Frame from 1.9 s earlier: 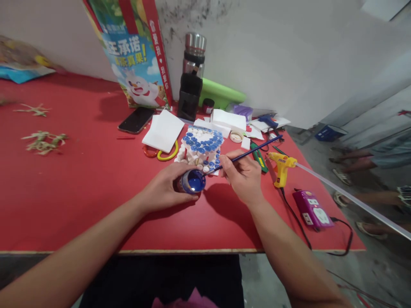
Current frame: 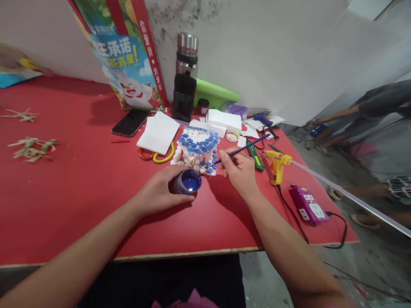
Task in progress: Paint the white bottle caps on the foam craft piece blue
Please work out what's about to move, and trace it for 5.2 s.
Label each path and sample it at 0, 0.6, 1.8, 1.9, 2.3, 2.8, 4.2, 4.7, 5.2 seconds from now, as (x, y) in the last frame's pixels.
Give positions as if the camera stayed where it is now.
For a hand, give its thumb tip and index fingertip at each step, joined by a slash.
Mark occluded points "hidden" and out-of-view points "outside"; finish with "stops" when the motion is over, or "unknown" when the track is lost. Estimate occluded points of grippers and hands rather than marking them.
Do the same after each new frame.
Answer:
long blue paintbrush: (238, 151) (232, 156) (230, 158) (229, 158) (234, 157) (239, 154) (232, 156) (235, 151) (238, 151)
right hand: (219, 151)/(221, 163) (211, 159)/(210, 167) (211, 160)/(210, 168) (211, 160)/(210, 169) (214, 158)/(214, 167) (218, 155)/(218, 164) (212, 159)/(211, 166) (217, 151)/(219, 161) (219, 151)/(222, 162)

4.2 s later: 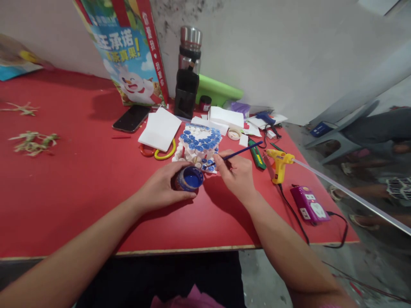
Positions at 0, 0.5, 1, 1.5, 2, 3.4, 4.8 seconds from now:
long blue paintbrush: (234, 154) (237, 149) (240, 148) (240, 148) (239, 149) (244, 138) (234, 140)
left hand: (198, 195)/(195, 166) (197, 195)/(194, 167) (197, 195)/(194, 169) (198, 195)/(195, 167) (198, 195)/(195, 168) (187, 194)/(190, 169) (190, 191)/(189, 166)
right hand: (215, 156)/(213, 163) (220, 149)/(220, 159) (221, 148)/(223, 159) (221, 149)/(222, 160) (220, 150)/(222, 161) (228, 133)/(230, 147) (217, 139)/(220, 154)

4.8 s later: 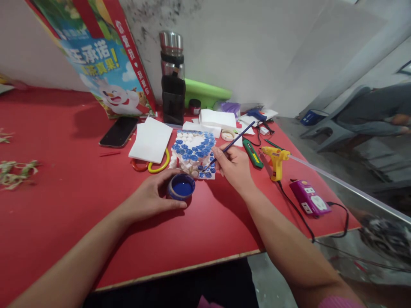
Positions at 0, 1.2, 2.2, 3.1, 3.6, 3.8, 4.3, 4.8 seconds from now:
long blue paintbrush: (229, 145) (226, 147) (226, 149) (222, 151) (223, 150) (223, 150) (226, 149) (228, 147)
right hand: (211, 147)/(216, 160) (207, 150)/(212, 161) (204, 153)/(209, 164) (203, 157)/(207, 165) (203, 156)/(208, 165) (203, 156)/(208, 166) (207, 154)/(212, 165) (210, 152)/(215, 163)

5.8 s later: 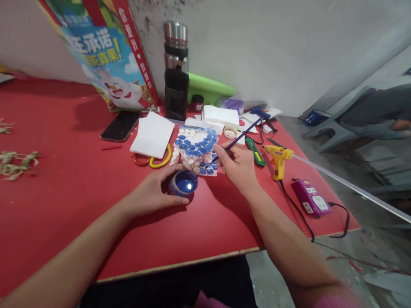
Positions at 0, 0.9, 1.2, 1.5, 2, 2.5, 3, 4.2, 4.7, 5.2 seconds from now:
small jar of blue paint: (184, 184) (184, 184) (184, 184) (184, 184) (184, 184) (185, 184) (184, 185) (177, 197) (168, 186) (166, 186)
long blue paintbrush: (232, 143) (229, 144) (230, 144) (233, 143) (222, 150) (226, 147) (224, 149) (258, 136) (266, 139) (257, 145)
left hand: (193, 201)/(190, 173) (193, 201)/(190, 173) (193, 201)/(190, 173) (193, 201)/(190, 174) (193, 201)/(191, 173) (193, 202)/(191, 174) (193, 202)/(191, 174) (185, 216)/(186, 185) (181, 201)/(173, 172) (177, 200)/(171, 171)
right hand: (213, 145)/(217, 158) (211, 146)/(215, 157) (212, 146)/(216, 158) (213, 146)/(217, 158) (205, 154)/(209, 164) (206, 152)/(211, 164) (207, 154)/(212, 164) (255, 119)/(250, 136) (248, 123)/(244, 132) (236, 133)/(236, 138)

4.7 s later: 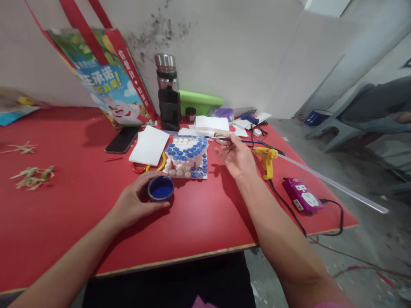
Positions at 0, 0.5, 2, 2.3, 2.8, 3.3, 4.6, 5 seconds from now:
small jar of blue paint: (161, 190) (160, 190) (164, 178) (163, 176) (165, 178) (167, 188) stops
long blue paintbrush: (247, 142) (242, 148) (244, 141) (238, 140) (243, 135) (220, 150) (210, 161) (209, 161)
left hand: (171, 202)/(165, 177) (169, 202)/(165, 177) (173, 189)/(168, 166) (172, 185)/(167, 166) (172, 190)/(169, 168) (173, 201)/(172, 176) (174, 199)/(175, 176) (174, 198)/(173, 173)
right hand: (229, 129)/(227, 138) (222, 139)/(222, 144) (234, 128)/(233, 136) (235, 128)/(235, 138) (235, 129)/(235, 137) (206, 150)/(204, 156) (188, 165)/(186, 176) (188, 164)/(188, 175)

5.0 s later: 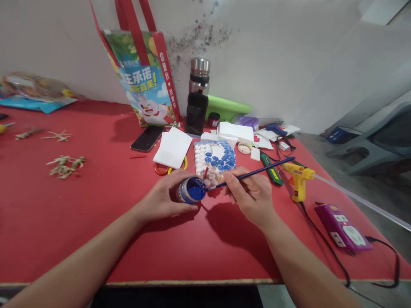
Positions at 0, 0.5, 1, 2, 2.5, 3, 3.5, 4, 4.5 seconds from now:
small jar of blue paint: (191, 191) (188, 183) (185, 179) stops
long blue paintbrush: (250, 174) (279, 156) (270, 164) (264, 164) (264, 165) (267, 166) (261, 166) (260, 166) (264, 164)
left hand: (199, 207)/(199, 179) (197, 198)/(192, 173) (195, 191)/(190, 172) (197, 193)/(192, 175) (199, 194)/(193, 174) (196, 192)/(190, 172) stops
right hand: (225, 174)/(222, 185) (267, 149)/(255, 164) (259, 155)/(252, 171) (247, 159)/(244, 170) (245, 161)/(242, 171) (254, 159)/(250, 173) (246, 163)/(243, 176) stops

